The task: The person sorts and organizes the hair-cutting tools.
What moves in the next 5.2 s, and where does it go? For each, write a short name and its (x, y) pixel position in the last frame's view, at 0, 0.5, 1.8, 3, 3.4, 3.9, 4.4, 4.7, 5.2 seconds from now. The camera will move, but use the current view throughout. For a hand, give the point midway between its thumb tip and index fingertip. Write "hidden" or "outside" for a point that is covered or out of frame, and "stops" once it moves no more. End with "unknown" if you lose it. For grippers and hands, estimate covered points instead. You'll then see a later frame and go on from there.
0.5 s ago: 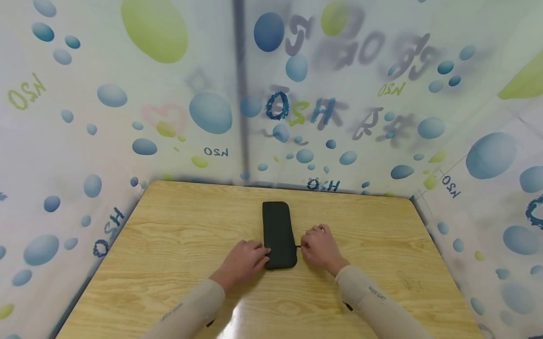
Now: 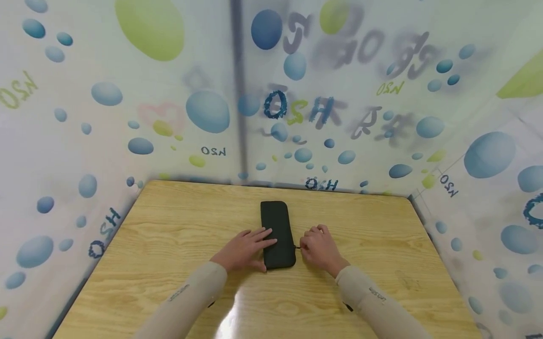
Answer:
right hand: (298, 249) (298, 252) (292, 269) (283, 274) (280, 274) (279, 274) (273, 275) stops

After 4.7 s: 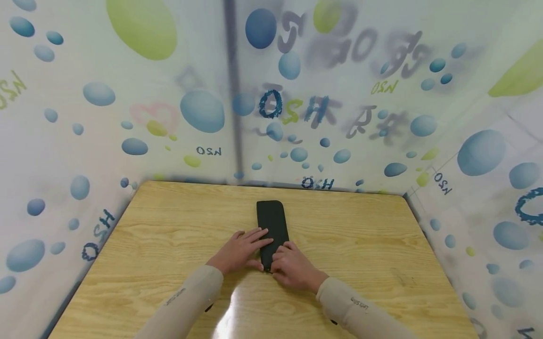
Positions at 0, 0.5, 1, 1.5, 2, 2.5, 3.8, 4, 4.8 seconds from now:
right hand: (268, 276) (268, 276) (267, 275) (267, 275) (267, 275) (276, 272) (318, 242) stops

